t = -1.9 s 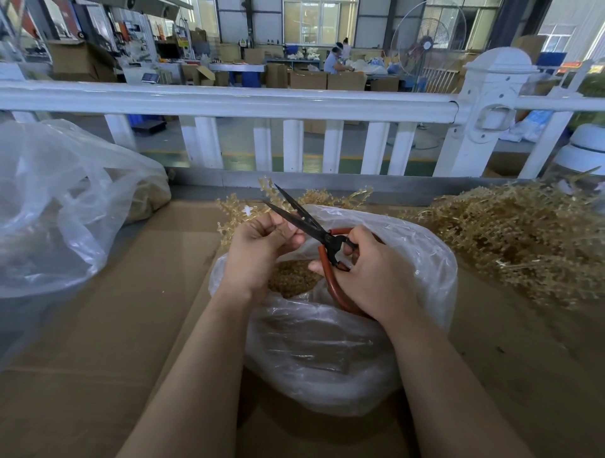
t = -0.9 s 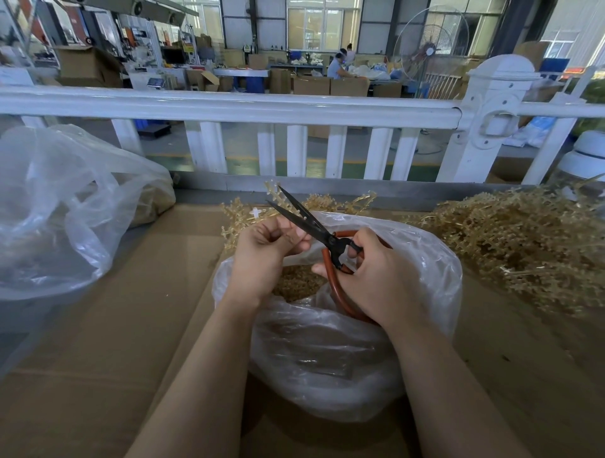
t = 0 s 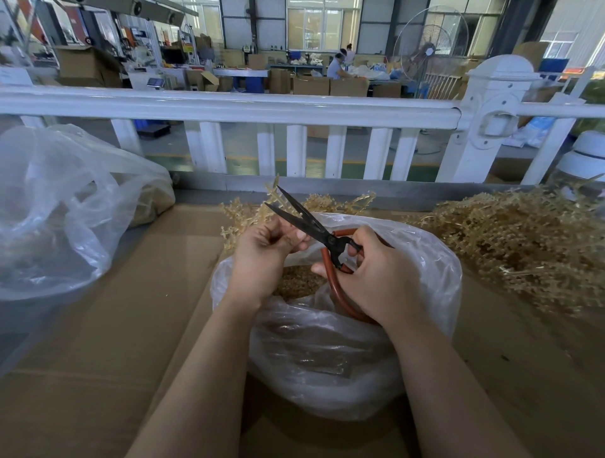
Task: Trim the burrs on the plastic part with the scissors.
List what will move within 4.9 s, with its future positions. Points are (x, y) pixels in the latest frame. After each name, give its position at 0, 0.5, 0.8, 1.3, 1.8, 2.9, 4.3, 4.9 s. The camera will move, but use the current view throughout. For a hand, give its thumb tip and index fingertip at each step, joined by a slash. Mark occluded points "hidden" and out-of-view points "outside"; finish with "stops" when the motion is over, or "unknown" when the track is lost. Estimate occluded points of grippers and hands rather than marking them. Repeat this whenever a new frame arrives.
red-handled scissors: (333, 245) (332, 245) (332, 244) (339, 231) (351, 222) (339, 229) (327, 246) (327, 246)
golden branched plastic part: (275, 206) (276, 207) (276, 207) (304, 216) (320, 222) (302, 219) (266, 218) (265, 217)
left hand: (299, 235)/(308, 234) (299, 234)/(309, 231) (299, 232)/(309, 232) (319, 244)/(322, 237) (323, 245)/(310, 230) (309, 232)/(303, 228) (289, 225)/(267, 223) (288, 225)/(268, 223)
right hand: (313, 262)/(342, 245) (315, 262)/(340, 246) (313, 263)/(343, 251) (318, 245)/(326, 247) (332, 243)/(332, 243) (326, 255)/(326, 247) (304, 266)/(326, 244) (302, 267)/(327, 250)

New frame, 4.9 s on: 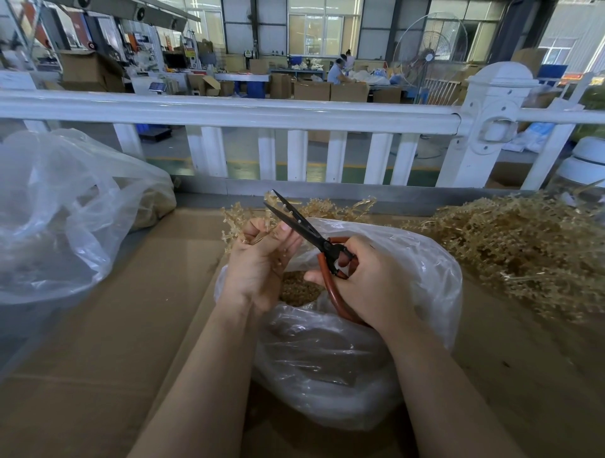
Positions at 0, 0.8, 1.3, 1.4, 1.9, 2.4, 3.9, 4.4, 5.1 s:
golden branched plastic part: (268, 221) (268, 222) (260, 216) (273, 219) (286, 227) (286, 227) (292, 227) (288, 225) (280, 223)
left hand: (291, 229)/(271, 227) (290, 227)/(270, 225) (281, 223)/(276, 214) (291, 226)/(288, 221) (297, 236)/(297, 229) (299, 235)/(298, 232) (293, 218)/(297, 224) (297, 228)/(297, 229) (292, 228)/(292, 225)
right hand: (305, 271)/(330, 254) (308, 270)/(328, 251) (313, 263)/(344, 258) (312, 264)/(340, 254) (309, 266)/(332, 248) (309, 264)/(329, 247) (308, 268)/(331, 251) (307, 271)/(328, 256) (304, 270)/(329, 249)

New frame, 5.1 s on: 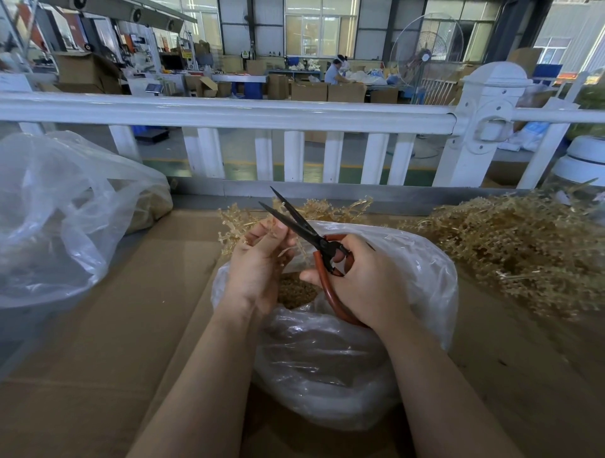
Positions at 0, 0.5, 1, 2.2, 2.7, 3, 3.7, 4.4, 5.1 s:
red-handled scissors: (325, 248) (330, 246) (330, 244) (331, 243) (330, 242) (331, 242) (331, 243) (335, 233) (350, 223)
golden branched plastic part: (277, 224) (289, 225) (287, 225) (287, 224) (286, 224) (287, 224) (286, 223) (300, 233) (293, 208)
left hand: (289, 228)/(289, 225) (306, 231)/(306, 233) (304, 232)/(308, 232) (307, 231)/(306, 229) (306, 230)/(302, 228) (305, 230)/(303, 227) (304, 230)/(300, 227) (316, 239)/(319, 231) (301, 229)/(308, 235)
right hand: (301, 270)/(326, 249) (302, 265)/(334, 251) (306, 263)/(338, 251) (308, 263)/(340, 254) (305, 260)/(344, 254) (307, 262)/(345, 257) (306, 263)/(344, 262) (317, 253)/(322, 248) (326, 237)/(333, 239)

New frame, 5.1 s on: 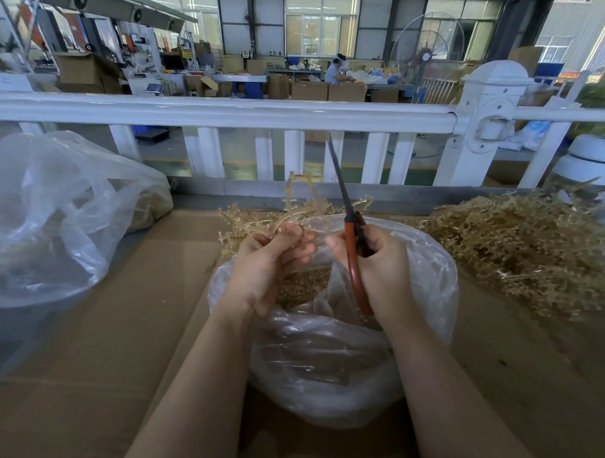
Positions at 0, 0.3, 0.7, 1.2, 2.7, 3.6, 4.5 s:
red-handled scissors: (351, 223) (331, 243) (327, 249) stops
golden branched plastic part: (293, 208) (272, 201) (255, 206) (252, 209) (253, 210) (251, 210) (260, 208)
left hand: (301, 229)/(308, 234) (293, 226)/(285, 222) (289, 225)/(278, 223) (290, 235)/(281, 223) (289, 238)/(280, 224) (285, 229)/(274, 226) (283, 230)/(282, 225)
right hand: (326, 237)/(333, 239) (306, 262)/(322, 247) (302, 270)/(324, 251) (303, 269)/(324, 249) (304, 268)/(323, 250) (303, 266)/(324, 247) (305, 266)/(329, 252)

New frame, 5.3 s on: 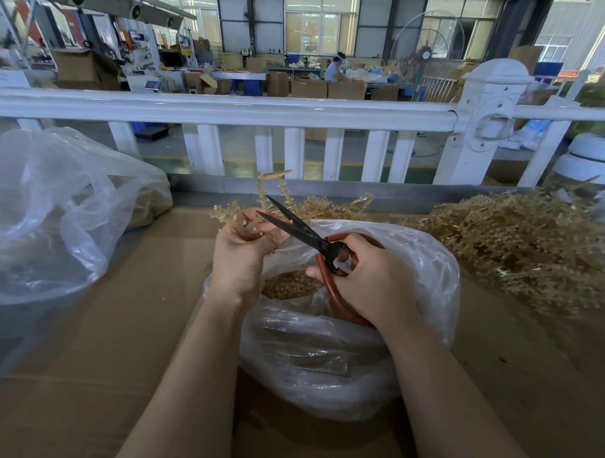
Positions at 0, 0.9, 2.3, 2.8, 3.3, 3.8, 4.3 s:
red-handled scissors: (328, 250) (327, 249) (337, 227) (337, 231) (327, 248) stops
golden branched plastic part: (260, 206) (261, 204) (295, 220) (268, 209) stops
left hand: (291, 237)/(278, 226) (288, 230)/(282, 219) (316, 237)/(308, 242) (286, 222)/(284, 228) (283, 230)/(288, 231) stops
right hand: (309, 265)/(330, 253) (305, 262)/(323, 250) (320, 244)/(318, 251) (315, 242)/(326, 242) (305, 262)/(327, 245) stops

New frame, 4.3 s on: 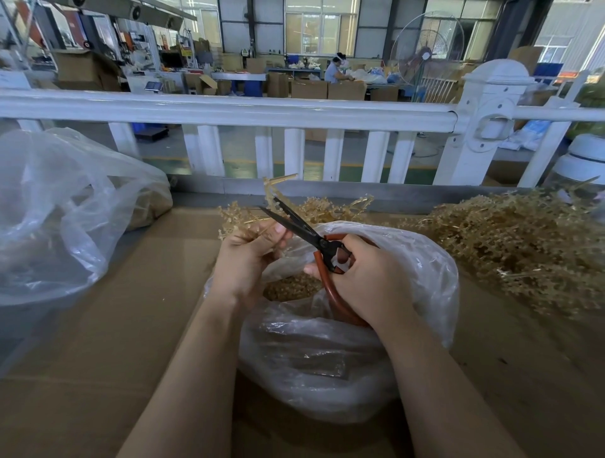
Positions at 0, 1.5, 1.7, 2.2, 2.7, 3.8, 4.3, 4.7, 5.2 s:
red-handled scissors: (326, 248) (324, 247) (323, 247) (329, 246) (341, 223) (340, 226) (323, 247) stops
golden branched plastic part: (268, 211) (267, 208) (266, 208) (244, 207) (294, 217) (290, 219) (279, 218) (278, 215) (270, 217)
left hand: (285, 228)/(287, 228) (280, 226)/(284, 225) (280, 224)/(284, 223) (265, 216)/(264, 215) (308, 235)/(307, 237) (297, 228)/(300, 226) (277, 226)/(281, 226) (280, 226)/(277, 221) (270, 217)/(272, 218)
right hand: (305, 261)/(327, 251) (306, 259)/(334, 262) (306, 259)/(330, 260) (312, 253)/(326, 255) (319, 238)/(317, 252) (319, 238)/(323, 248) (301, 262)/(322, 244) (300, 261)/(326, 246) (301, 263)/(325, 250)

